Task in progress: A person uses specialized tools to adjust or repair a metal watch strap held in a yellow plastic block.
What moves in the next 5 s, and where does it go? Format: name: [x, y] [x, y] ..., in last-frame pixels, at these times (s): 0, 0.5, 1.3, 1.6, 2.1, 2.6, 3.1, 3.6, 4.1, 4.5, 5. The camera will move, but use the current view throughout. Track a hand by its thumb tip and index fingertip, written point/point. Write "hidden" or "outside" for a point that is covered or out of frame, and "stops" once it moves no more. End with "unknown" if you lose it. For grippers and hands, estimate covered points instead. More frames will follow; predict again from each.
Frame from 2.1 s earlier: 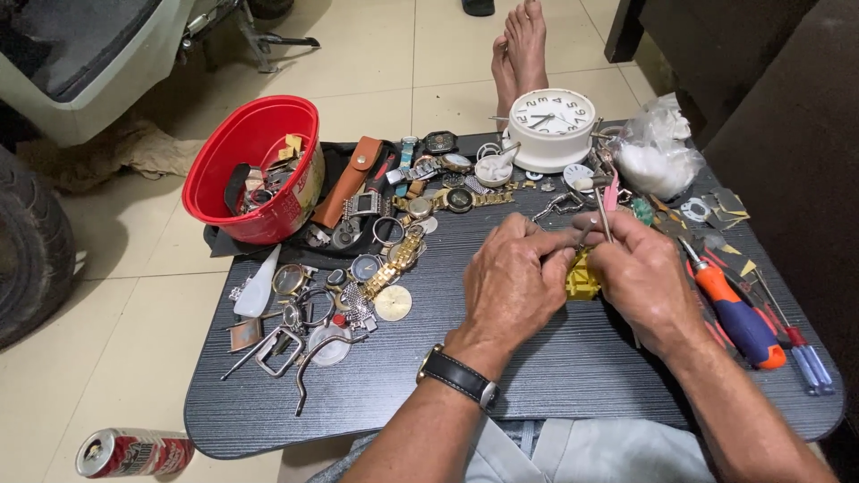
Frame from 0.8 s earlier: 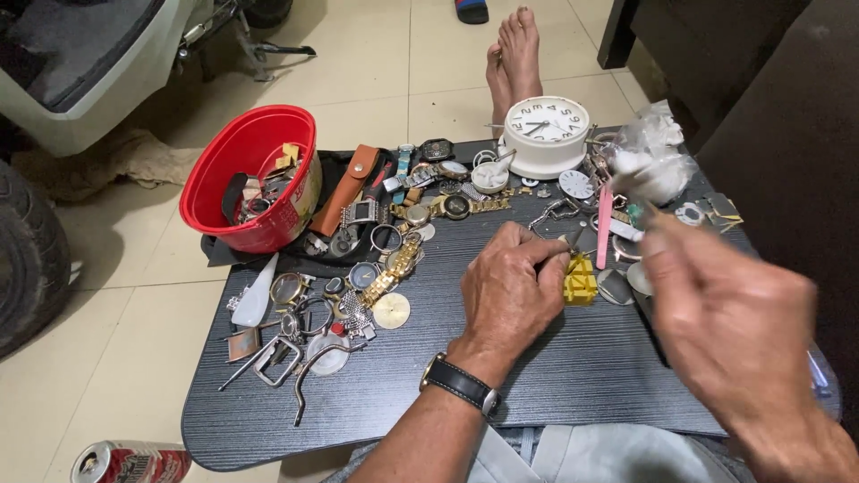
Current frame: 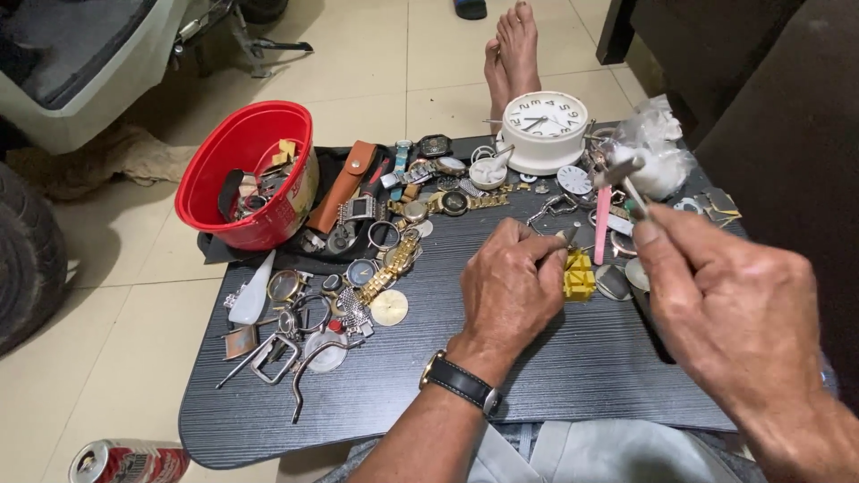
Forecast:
small metal hammer: [642, 208] [622, 221] [621, 231] [577, 234] [567, 222] [602, 209] [594, 219] [613, 232] [641, 235] [633, 240] [585, 243]
yellow plastic block: [577, 276] [577, 276] [577, 276] [577, 276] [577, 276] [577, 276] [577, 276] [577, 276] [556, 259] [548, 255] [546, 265]
metal watch strap: hidden hidden [559, 239] [545, 231] [546, 232] [546, 234] [543, 237] [540, 241] hidden hidden hidden
left hand: [553, 252]/[559, 248] [555, 253]/[558, 252] [551, 244]/[554, 239] [540, 237]/[543, 229] [540, 248]/[552, 245] [537, 237]/[543, 232] [529, 236]/[536, 231] [531, 259]/[541, 221] [569, 262]/[549, 254] [568, 259]/[533, 231] [547, 263]/[542, 238]
right hand: [657, 235]/[648, 210] [634, 245]/[625, 237] [597, 242]/[589, 247] [558, 252]/[563, 237] [545, 235]/[548, 220] [582, 219]/[574, 242] [568, 230]/[573, 243] [587, 226]/[577, 234] [617, 211]/[607, 231] [607, 220]/[598, 226] [564, 254]/[555, 249]

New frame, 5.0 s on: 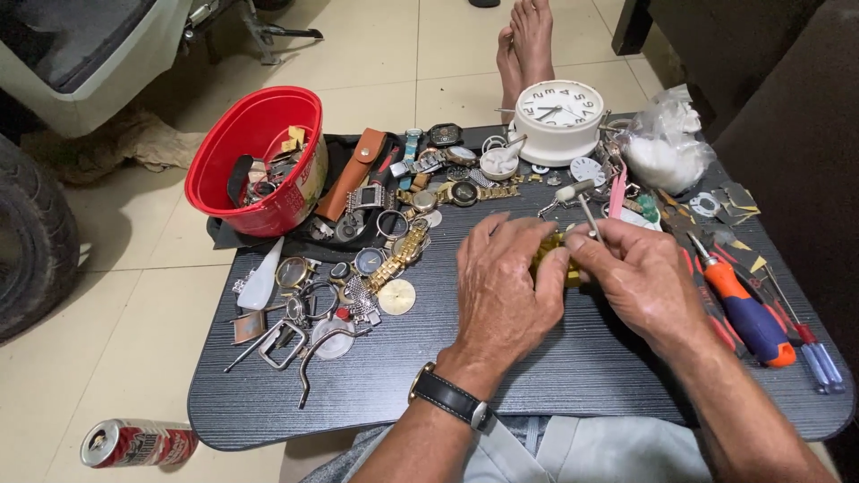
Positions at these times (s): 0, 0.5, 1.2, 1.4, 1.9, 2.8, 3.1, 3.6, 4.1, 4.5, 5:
small metal hammer: [597, 237] [602, 237] [603, 238] [599, 238] [591, 238] [616, 237] [637, 236] [616, 243] [615, 245] stops
metal watch strap: hidden hidden hidden hidden [556, 234] [532, 244] [523, 247] [530, 248] [527, 251] [530, 243] [546, 220]
left hand: [559, 256]/[554, 232] [542, 244]/[543, 250] [532, 247]/[545, 243] [535, 249]/[548, 246] [535, 243]/[545, 240] [521, 236]/[536, 226] [537, 247]/[531, 228] [535, 252]/[537, 248] [535, 249]/[535, 248] [532, 236]/[539, 230] [536, 229]/[542, 211]
right hand: [575, 248]/[566, 242] [577, 242]/[569, 244] [574, 240]/[572, 238] [572, 247]/[568, 233] [567, 252]/[562, 234] [590, 222]/[587, 224] [608, 212]/[603, 241] [591, 218]/[586, 232] [593, 219]/[587, 232] [591, 218]/[586, 231] [610, 229]/[597, 228]

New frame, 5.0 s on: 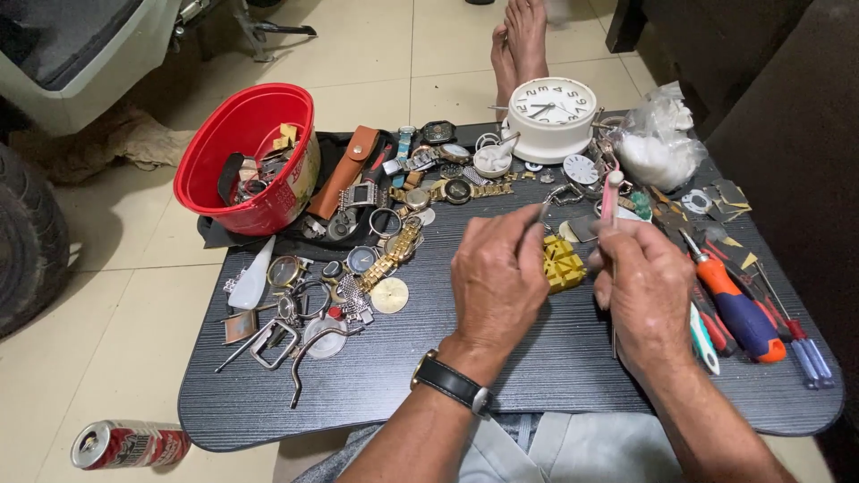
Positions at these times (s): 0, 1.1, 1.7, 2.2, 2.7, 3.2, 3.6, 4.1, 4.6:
small metal hammer: [615, 248] [600, 265] [601, 265] [602, 266] [601, 266] [596, 262] stops
metal watch strap: [541, 217] [520, 227] [518, 226] [526, 226] [508, 227] [513, 230] stops
left hand: [531, 226]/[537, 209] [516, 225]/[525, 222] [515, 227]/[523, 226] [520, 225]/[528, 222] [505, 227]/[511, 223] [512, 232]/[512, 224] [516, 232]/[520, 227] stops
right hand: [605, 226]/[592, 226] [574, 257]/[585, 243] [571, 258]/[582, 242] [570, 257]/[582, 244] [571, 253]/[584, 243] [553, 249]/[576, 241] stops

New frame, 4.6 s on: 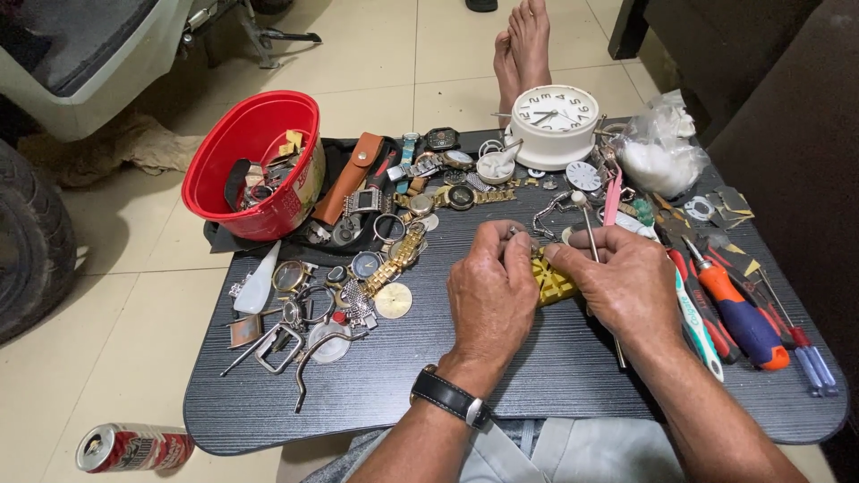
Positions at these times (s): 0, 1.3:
metal watch strap: [518, 237] [541, 237]
left hand: [515, 240]/[522, 235] [535, 241]/[537, 230]

